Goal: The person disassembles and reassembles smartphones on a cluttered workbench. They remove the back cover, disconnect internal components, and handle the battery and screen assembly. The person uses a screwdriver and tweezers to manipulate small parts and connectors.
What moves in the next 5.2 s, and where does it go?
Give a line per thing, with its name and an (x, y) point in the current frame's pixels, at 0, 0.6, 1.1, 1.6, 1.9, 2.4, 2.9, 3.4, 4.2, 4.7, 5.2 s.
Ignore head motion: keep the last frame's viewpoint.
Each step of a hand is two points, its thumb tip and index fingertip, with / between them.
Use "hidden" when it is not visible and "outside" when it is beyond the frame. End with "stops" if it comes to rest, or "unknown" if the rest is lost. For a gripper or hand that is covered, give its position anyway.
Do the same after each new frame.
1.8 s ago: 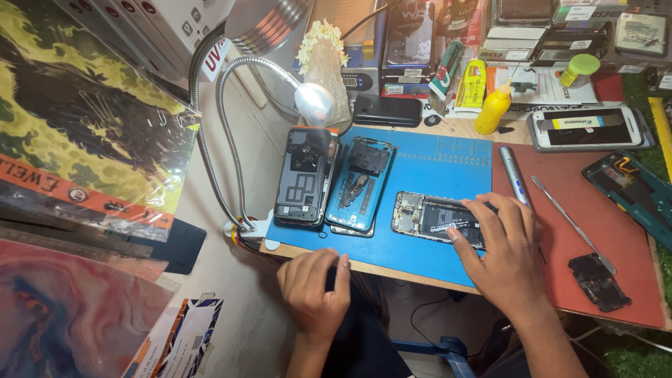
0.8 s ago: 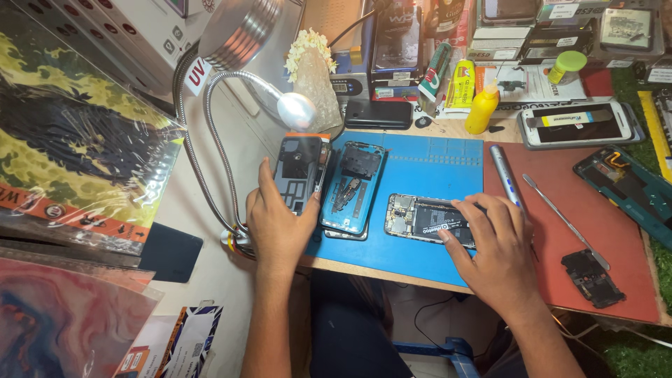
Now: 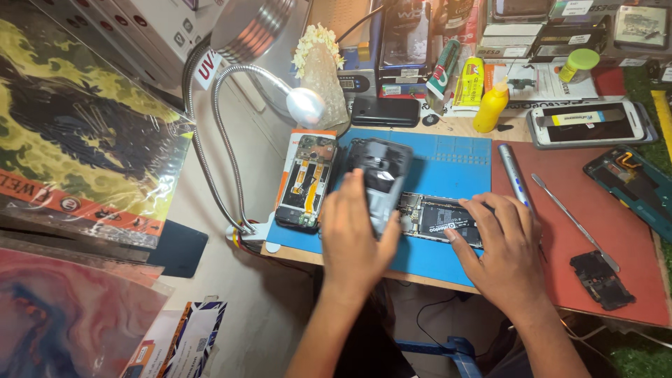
dark grey phone back housing: (375, 187) (410, 194) (385, 187) (310, 179) stops
teal phone back housing: (352, 173) (352, 173) (352, 173) (352, 173) (352, 173) (352, 173) (364, 184) (399, 189) (433, 209) (435, 210) (436, 204)
left hand: (393, 216)/(353, 169) (423, 226)/(387, 179) (401, 215)/(364, 172) (327, 199)/(289, 159) (328, 199)/(285, 159) (382, 227)/(363, 217) (373, 234)/(365, 227) (412, 237)/(407, 229) (426, 263)/(413, 242) (357, 247)/(357, 229) (363, 252)/(366, 234)
right hand: (451, 233)/(464, 202) (450, 233)/(462, 202) (449, 234)/(462, 203) (449, 234)/(462, 202) (449, 234)/(461, 202) (451, 235)/(465, 202) (450, 235)/(465, 203) (450, 234)/(464, 202) (454, 233)/(457, 214) (437, 270)/(441, 244) (441, 259)/(448, 253)

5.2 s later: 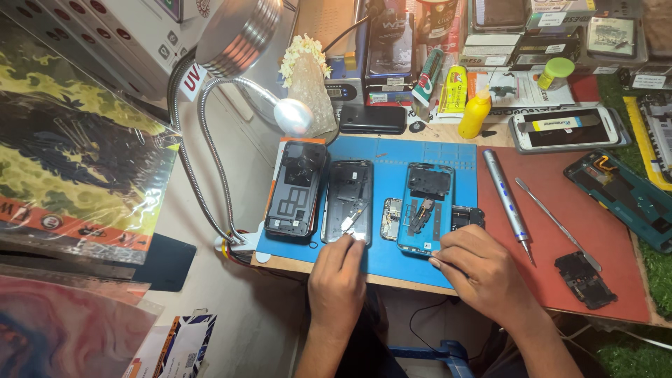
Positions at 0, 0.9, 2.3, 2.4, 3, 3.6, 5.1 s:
black phone back cover: (348, 202) (401, 205) hidden hidden hidden hidden hidden
phone chassis with Mi battery: hidden (346, 202) (346, 202) (346, 202) (349, 201) (355, 204) (394, 238)
left hand: (355, 259)/(358, 240) (424, 267)/(428, 248) (367, 248)/(340, 228) (367, 242)/(338, 221) (380, 221)/(347, 190) (378, 223)/(340, 185) (363, 256)/(396, 219)
right hand: (432, 263)/(439, 257) (444, 252)/(448, 246) (429, 269)/(437, 251) (429, 270)/(438, 249) (428, 269)/(443, 230) (425, 278)/(441, 230) (434, 268)/(450, 238)

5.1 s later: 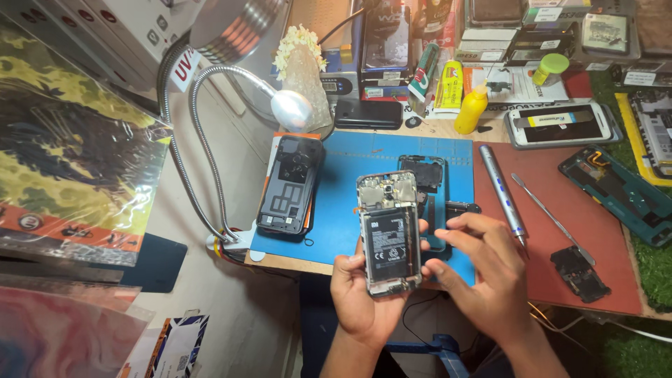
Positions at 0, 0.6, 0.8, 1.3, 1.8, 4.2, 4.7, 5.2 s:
phone chassis with Mi battery: (390, 233) (410, 255) (411, 252) (375, 258) (350, 264) (415, 278) (410, 278) (407, 279)
left hand: (359, 251)/(391, 214) (376, 258)/(414, 231) (375, 256)/(413, 227) (336, 257)/(385, 231) (303, 265)/(363, 236) (377, 266)/(436, 255) (372, 268)/(430, 256) (367, 268)/(426, 255)
right hand: (430, 262)/(445, 233) (433, 307)/(447, 288) (425, 328)/(432, 315) (522, 296)/(547, 283) (659, 249)/outside unknown

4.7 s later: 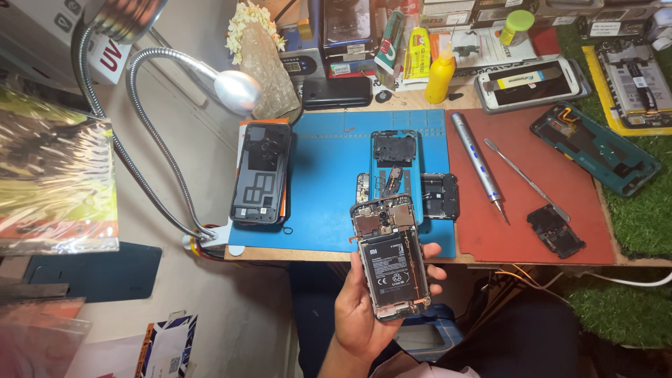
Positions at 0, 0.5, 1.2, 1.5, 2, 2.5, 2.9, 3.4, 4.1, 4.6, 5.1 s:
phone chassis with Mi battery: (391, 257) (387, 259) (393, 258) (397, 258) (390, 258) (376, 262) (370, 262) (369, 260) (372, 259) (376, 259) (378, 257)
green-backed replacement screen: hidden hidden hidden (643, 264) (491, 290) (469, 300) (456, 317) (456, 314) (463, 313) (463, 316) (465, 319)
left hand: (352, 252)/(409, 233) (347, 252)/(405, 232) (352, 251)/(411, 233) (356, 249)/(414, 229) (351, 250)/(412, 233) (321, 267)/(387, 233) (315, 275)/(376, 232) (315, 273)/(376, 232) (321, 267)/(384, 233) (322, 256)/(389, 229) (334, 253)/(393, 229)

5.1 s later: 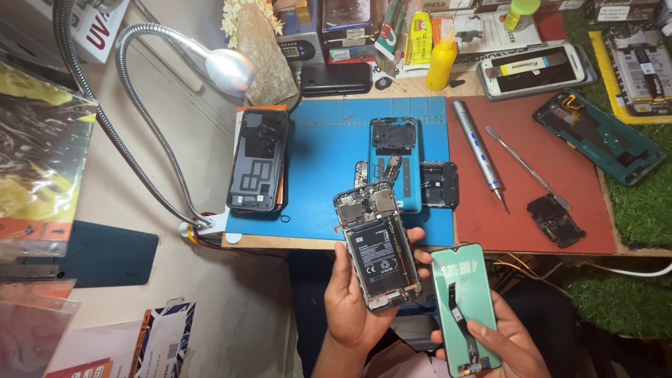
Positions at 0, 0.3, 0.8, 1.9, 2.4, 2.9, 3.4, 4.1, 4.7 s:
phone chassis with Mi battery: (378, 247) (373, 249) (363, 256) (358, 256) (358, 256) (360, 254) (363, 254) (367, 258) (343, 257)
left hand: (334, 242)/(394, 218) (335, 243)/(389, 222) (327, 255)/(378, 228) (322, 251)/(372, 227) (324, 250)/(372, 226) (325, 249)/(379, 230) (328, 245)/(377, 227) (330, 247)/(382, 230) (306, 252)/(360, 232)
right hand: (476, 320)/(465, 289) (491, 318)/(469, 286) (514, 307)/(475, 279) (509, 306)/(475, 279) (509, 308)/(470, 277) (512, 306)/(472, 276) stops

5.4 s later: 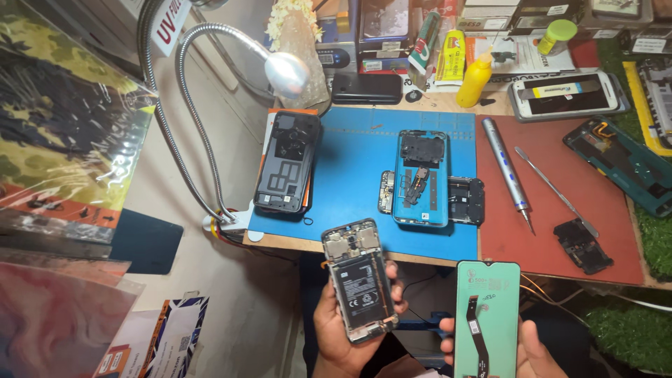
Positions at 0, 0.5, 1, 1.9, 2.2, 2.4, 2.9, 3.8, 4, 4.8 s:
phone chassis with Mi battery: (359, 280) (371, 294) (380, 292) (382, 286) (382, 287) (381, 287) (377, 287) (374, 289) (374, 290) (375, 294)
green-backed replacement screen: (487, 324) (482, 330) (508, 325) (506, 324) (491, 313) (491, 311) (481, 303) (457, 326) stops
left hand: (332, 274)/(376, 252) (351, 286)/(364, 262) (368, 274)/(369, 257) (324, 274)/(381, 248) (318, 281)/(377, 248) (318, 281)/(377, 248) (319, 284)/(374, 249) (317, 283)/(373, 255) (318, 283)/(372, 255) (322, 285)/(379, 263)
right hand: (531, 316)/(476, 295) (527, 322)/(466, 305) (556, 325)/(490, 300) (538, 338)/(504, 297) (511, 355)/(495, 306) (506, 355)/(495, 304) (490, 341)/(482, 294) (462, 365)/(456, 313) (458, 364)/(459, 306) (458, 359)/(476, 287)

